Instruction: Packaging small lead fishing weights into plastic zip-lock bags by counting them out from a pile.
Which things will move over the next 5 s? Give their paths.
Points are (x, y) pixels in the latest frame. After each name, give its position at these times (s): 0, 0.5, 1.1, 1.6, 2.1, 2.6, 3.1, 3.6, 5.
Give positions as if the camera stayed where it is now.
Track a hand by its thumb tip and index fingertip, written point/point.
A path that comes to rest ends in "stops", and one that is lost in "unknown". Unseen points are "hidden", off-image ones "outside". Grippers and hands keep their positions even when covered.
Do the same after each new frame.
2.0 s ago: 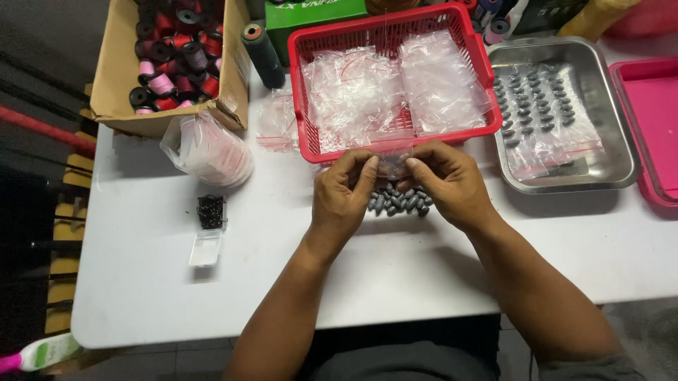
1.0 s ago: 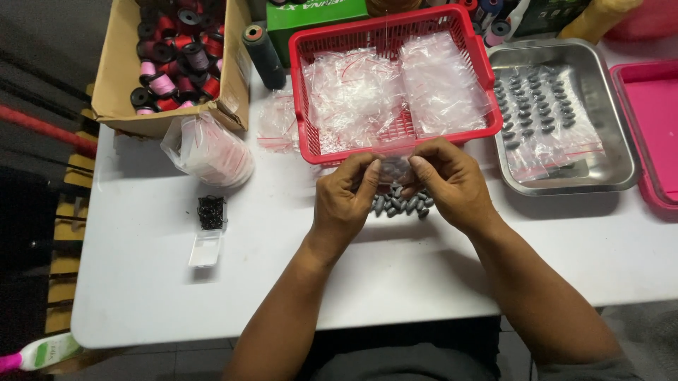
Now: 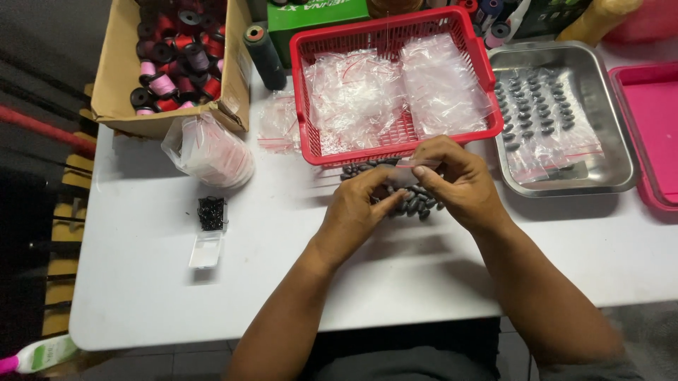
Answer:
small clear zip-lock bag: (411, 173) (413, 175) (431, 197) (430, 203) (546, 191) (529, 169) (528, 168) (528, 167) (538, 168)
left hand: (416, 192)/(410, 179) (411, 195)/(405, 182) (415, 205)/(411, 193) (415, 209)/(413, 201) (420, 213)/(416, 199) (420, 213)/(415, 203) (419, 211)/(415, 203) (418, 208)/(413, 202) (355, 122)/(351, 104)
right hand: (413, 169)/(411, 164) (418, 174)/(417, 169) (426, 201)/(425, 196) (423, 210)/(411, 200) (549, 199)/(531, 185) (533, 171)/(531, 158) (544, 162)/(542, 164) (536, 164)/(543, 166) (382, 171)/(397, 110)

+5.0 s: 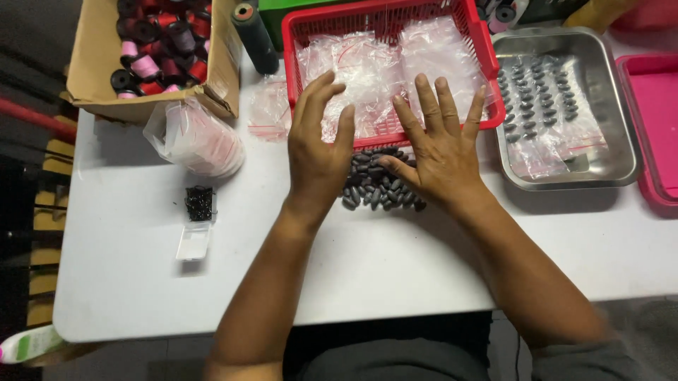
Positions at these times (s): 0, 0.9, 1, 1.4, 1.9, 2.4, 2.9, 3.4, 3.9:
small clear zip-lock bag: hidden (371, 25) (385, 27) (436, 107) (424, 130) (399, 153) (391, 151) (391, 167) (338, 148)
left hand: (349, 108)/(345, 88) (356, 28)/outside (382, 32)/outside (432, 117)/(450, 85) (388, 130)/(392, 124) (383, 147)/(387, 147) (369, 139)/(373, 143) (404, 188)/(401, 134) (365, 148)/(340, 112)
right hand: (378, 161)/(394, 96) (383, 155)/(400, 99) (388, 148)/(410, 95) (439, 116)/(445, 109) (468, 103)/(468, 104) (412, 142)/(411, 142) (411, 139)/(407, 136) (393, 161)/(396, 168) (422, 135)/(408, 149)

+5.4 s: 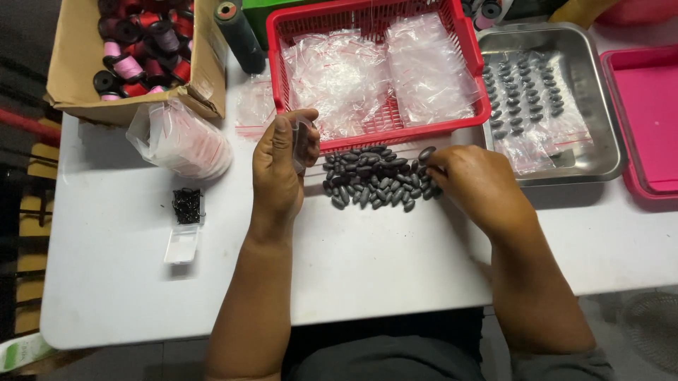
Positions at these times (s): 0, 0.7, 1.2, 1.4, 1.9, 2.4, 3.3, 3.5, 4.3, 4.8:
small clear zip-lock bag: (303, 146) (315, 161) (324, 159) (333, 160) (364, 173) (377, 179) (381, 178) (394, 165) (398, 164) (392, 177)
left hand: (277, 120)/(314, 112) (276, 118)/(343, 122) (295, 123)/(348, 128) (302, 125)/(354, 131) (352, 140)/(389, 152) (363, 148)/(402, 166) (373, 156)/(397, 166) (375, 155)/(386, 156) (371, 154)/(378, 149) (367, 147)/(370, 153)
right hand: (431, 172)/(432, 174) (421, 166)/(420, 169) (423, 171)/(421, 164) (416, 172)/(419, 158) (424, 159)/(421, 157) (421, 166)/(398, 157) (400, 165)/(399, 170) (413, 150)/(391, 167) (403, 175)/(383, 168) (381, 203)/(365, 190)

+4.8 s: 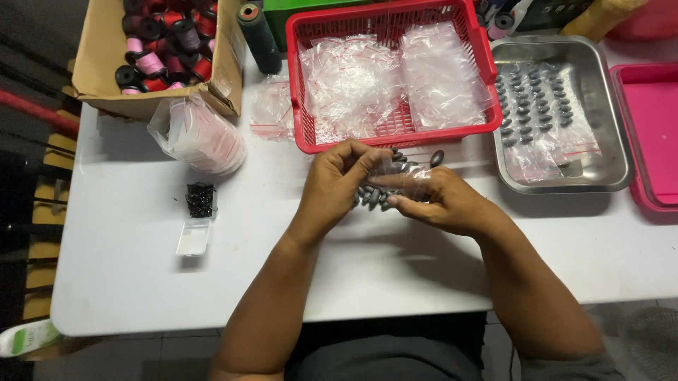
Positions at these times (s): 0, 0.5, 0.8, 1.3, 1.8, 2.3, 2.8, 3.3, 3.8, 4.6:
small clear zip-lock bag: (405, 179) (410, 161) (401, 153) (400, 151) (381, 167) (372, 169) (377, 177) (390, 184) (389, 187) (395, 151)
left hand: (381, 148)/(383, 155) (384, 151)/(385, 163) (377, 149)/(373, 161) (398, 169)/(369, 131) (403, 178)/(395, 138) (356, 133)/(393, 150) (366, 139)/(400, 161) (384, 150)/(410, 173) (385, 151)/(410, 177) (403, 173)/(401, 165)
right hand: (393, 204)/(376, 190) (404, 177)/(387, 163) (417, 167)/(406, 158) (422, 162)/(409, 163) (431, 146)/(409, 140) (426, 154)/(409, 140) (435, 147)/(430, 129) (419, 161)/(421, 147) (414, 163)/(404, 168) (422, 166)/(424, 128)

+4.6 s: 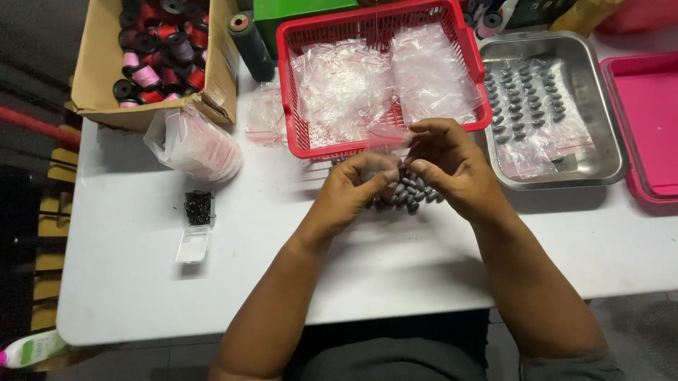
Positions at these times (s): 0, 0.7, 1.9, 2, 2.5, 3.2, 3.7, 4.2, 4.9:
left hand: (394, 173)/(393, 165) (380, 153)/(387, 148) (378, 161)/(384, 152) (374, 160)/(380, 149) (374, 156)/(381, 151) (376, 155)/(379, 152) (374, 154)/(379, 153) (374, 154)/(381, 153) (386, 167)/(381, 147)
right hand: (412, 165)/(413, 128) (400, 168)/(396, 168) (399, 158)/(393, 155) (401, 159)/(395, 155) (400, 156)/(395, 153) (401, 155)/(397, 153) (401, 153)/(395, 151) (399, 152)/(393, 149) (406, 151)/(401, 147)

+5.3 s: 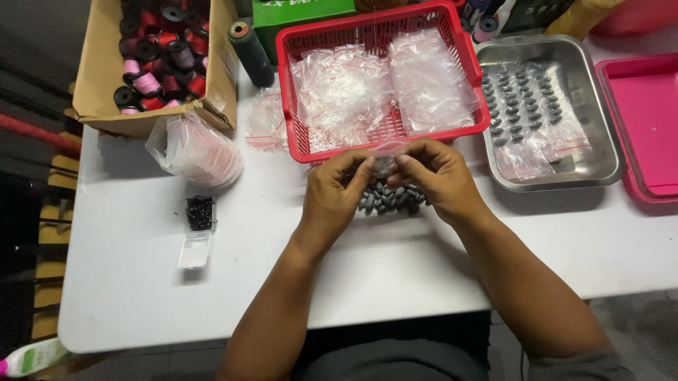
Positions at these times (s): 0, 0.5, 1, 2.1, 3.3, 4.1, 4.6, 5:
left hand: (375, 160)/(381, 157) (369, 159)/(379, 158) (371, 160)/(377, 157) (368, 159)/(375, 154) (376, 165)/(383, 164) (381, 168)/(386, 154) (389, 172)/(391, 165) (386, 171)/(389, 167)

